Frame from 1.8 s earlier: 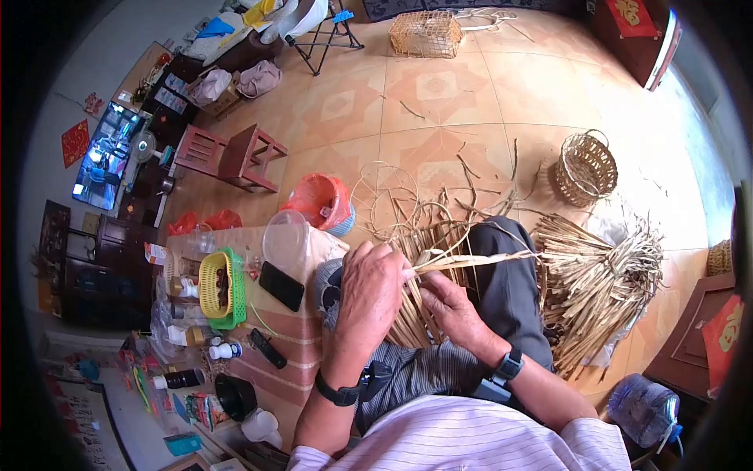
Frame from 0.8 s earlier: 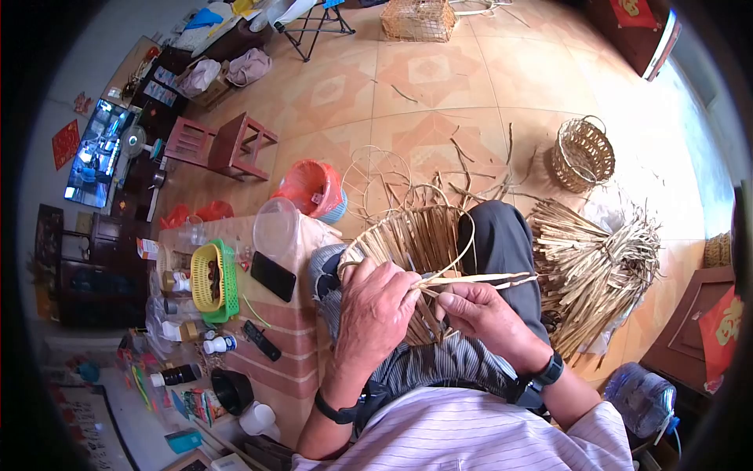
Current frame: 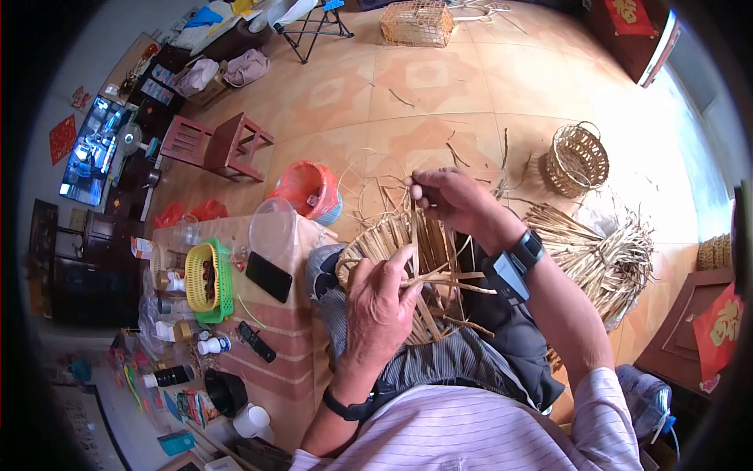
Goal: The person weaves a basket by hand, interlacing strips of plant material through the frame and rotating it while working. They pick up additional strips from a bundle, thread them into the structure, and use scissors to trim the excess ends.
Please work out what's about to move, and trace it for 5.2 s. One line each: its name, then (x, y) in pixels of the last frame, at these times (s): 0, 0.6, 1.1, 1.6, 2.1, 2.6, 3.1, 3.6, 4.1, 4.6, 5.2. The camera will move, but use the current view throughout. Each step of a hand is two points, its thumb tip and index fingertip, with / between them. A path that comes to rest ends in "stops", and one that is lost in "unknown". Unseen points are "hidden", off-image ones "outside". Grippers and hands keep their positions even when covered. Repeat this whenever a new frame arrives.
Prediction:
partly woven wire-frame basket: (400, 273) (409, 273) (410, 272) (405, 273) (406, 272) (407, 274) (435, 267) (416, 267) (416, 264) (413, 267) (409, 273)
black-handled scissors: hidden hidden hidden hidden hidden hidden (541, 319) (541, 319) (541, 326) (582, 305) (486, 344)
long thin dried plant strip: (414, 230) (459, 279) (463, 283) (449, 273) (499, 283) (536, 317) (494, 326) (492, 318) (485, 310) (487, 313) (483, 317)
left hand: (420, 289)/(414, 254) (414, 287)/(416, 280) (417, 283)/(416, 274) (414, 285)/(411, 264) (412, 281)/(409, 264) (409, 288)/(412, 281) (404, 284)/(409, 280) (403, 285)/(407, 280) (407, 284)/(413, 274) (415, 285)/(413, 278) (416, 287)/(418, 275)
right hand: (418, 168)/(406, 182) (462, 305)/(451, 306) (441, 304)/(439, 294) (462, 251)/(450, 245) (637, 218)/(626, 235) (679, 332)/(668, 334) (530, 366)/(534, 371) (543, 320)/(543, 317) (540, 338)/(543, 328) (581, 316)/(577, 312) (489, 375)/(469, 360)

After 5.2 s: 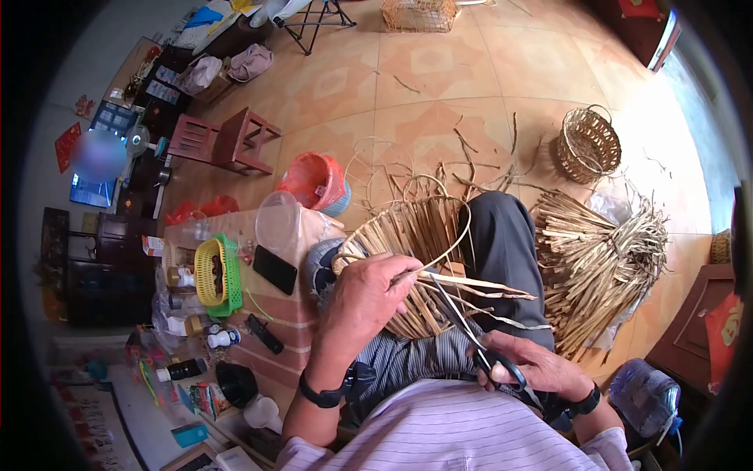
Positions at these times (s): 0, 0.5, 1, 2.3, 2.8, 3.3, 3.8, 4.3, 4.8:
partly woven wire-frame basket: (406, 266) (400, 269) (398, 263) (393, 271) (401, 268) (397, 264) (398, 263) (418, 256) (428, 256)
black-handled scissors: (479, 345) (474, 346) (460, 326) (566, 289) hidden hidden hidden (561, 292) (561, 292)
long thin dried plant strip: (482, 312) (474, 315) (474, 293) (477, 324) (488, 326) (517, 296) (517, 303) (529, 329) (486, 307)
right hand: (486, 374)/(468, 356) (504, 357)/(465, 361) (481, 323)/(446, 329) (565, 293)/(567, 289) (563, 265)/(563, 261) (420, 305)/(427, 284) (423, 300)/(436, 292) (438, 319)/(443, 306) (545, 316)/(543, 323)

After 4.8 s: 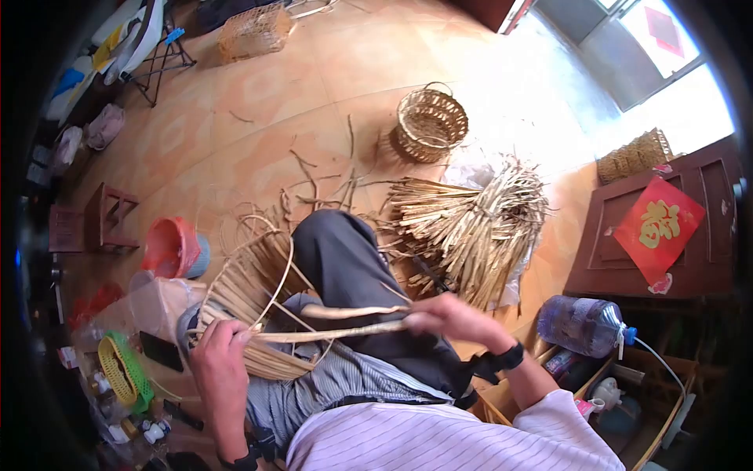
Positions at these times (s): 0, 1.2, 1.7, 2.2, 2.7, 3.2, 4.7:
partly woven wire-frame basket: (256, 306) (268, 301) (242, 318) (234, 324) stops
wide dried plant strip: hidden (430, 265) (408, 237) (343, 300) (337, 295) (273, 315) (267, 312)
left hand: (246, 332)/(243, 332) (242, 337)/(239, 334) (246, 331)/(242, 330) (248, 339)/(241, 329) (253, 342)/(241, 329) (246, 331)/(243, 330) (254, 346)/(244, 324)
right hand: (408, 319)/(411, 324) (443, 271)/(443, 266) (410, 246)/(407, 245) (278, 341)/(267, 326) (269, 333)/(279, 322) (274, 331)/(276, 312) (263, 319)/(271, 304)

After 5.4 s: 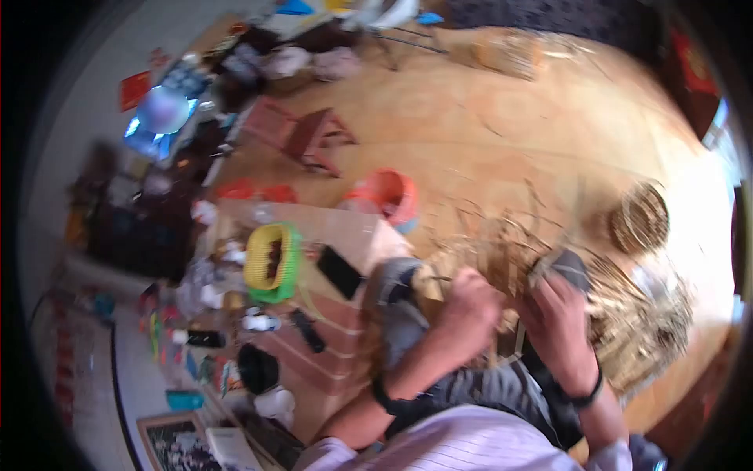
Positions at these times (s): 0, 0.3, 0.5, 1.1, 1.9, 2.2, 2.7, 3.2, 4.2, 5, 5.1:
wide dried plant strip: (537, 303) (542, 303) (543, 318) (540, 303) (534, 299) (531, 298) (543, 292) (541, 292) (514, 233) (502, 242) (507, 243)
left hand: (490, 313)/(495, 310) (494, 314)/(492, 315) (488, 322)/(485, 322) (493, 312)/(495, 303) (495, 320)/(498, 294) (497, 316)/(497, 304) (496, 313)/(492, 306) (477, 321)/(496, 299) (490, 286)/(478, 286) (488, 294)/(480, 275) (494, 301)/(498, 282)
right hand: (515, 303)/(525, 295) (499, 338)/(511, 332) (495, 349)/(506, 350) (499, 345)/(505, 347) (505, 259)/(521, 253) (507, 265)/(518, 245) (503, 337)/(517, 320) (500, 334)/(509, 332) (502, 335)/(514, 340) (502, 354)/(510, 356) (502, 350)/(514, 358)

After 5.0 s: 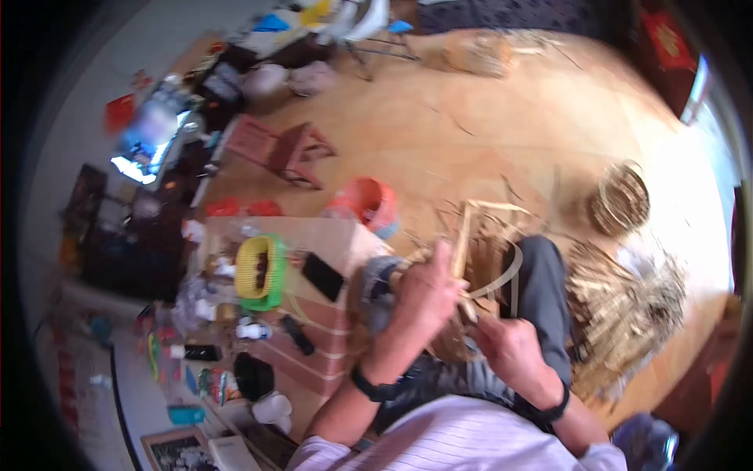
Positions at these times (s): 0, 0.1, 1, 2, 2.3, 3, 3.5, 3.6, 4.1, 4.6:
partly woven wire-frame basket: (461, 294) (458, 292) (444, 295) (444, 294) (445, 296) (450, 292) stops
wide dried plant strip: (465, 230) (470, 230) (514, 232) (513, 232) (516, 272) (492, 221) (492, 188) stops
left hand: (457, 280)/(447, 262) (462, 285)/(463, 266) (471, 303)/(460, 299) (465, 297)/(458, 292) (465, 301)/(461, 294) (468, 261)/(455, 264) (461, 241)/(443, 242) stops
right hand: (478, 337)/(486, 338) (477, 333)/(489, 339) (497, 290)/(491, 302) (469, 316)/(468, 306) (469, 331)/(480, 326) (481, 354)/(486, 346) (490, 351)/(488, 339) (486, 354)/(491, 343) (478, 357)/(488, 356) (479, 362)/(486, 364)

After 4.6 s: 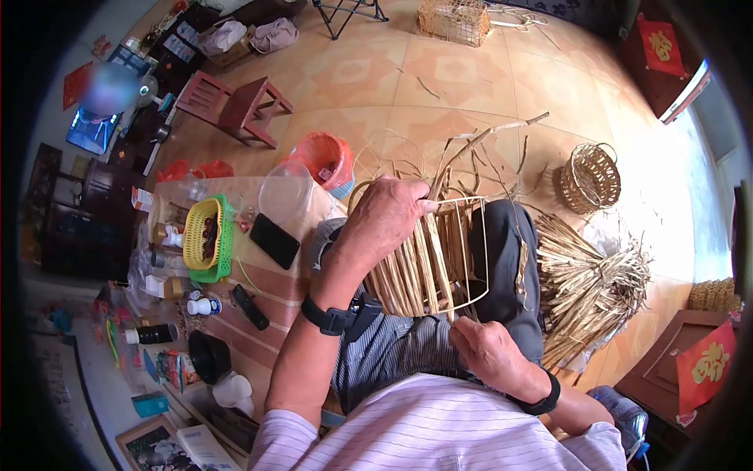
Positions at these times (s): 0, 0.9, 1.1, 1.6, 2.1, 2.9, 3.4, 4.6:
partly woven wire-frame basket: (424, 256) (429, 268) (432, 266) (431, 262) (431, 269) (420, 269) stops
wide dried plant strip: (476, 140) (506, 192) (506, 208) (494, 197) (471, 238) (485, 227) (493, 220) (477, 231)
left hand: (434, 206)/(410, 207) (437, 245)/(419, 246) (432, 260)/(425, 264) (430, 263)/(428, 257) (447, 261)/(436, 257) (440, 261)/(439, 242) (451, 258)/(450, 236) (434, 262)/(428, 247)
right hand: (453, 337)/(461, 339) (485, 291)/(474, 326) (445, 257)/(440, 288) (440, 241)/(442, 274) (464, 141)/(450, 174) (453, 172)/(463, 201) (464, 268)/(465, 256) (458, 295)/(462, 285)

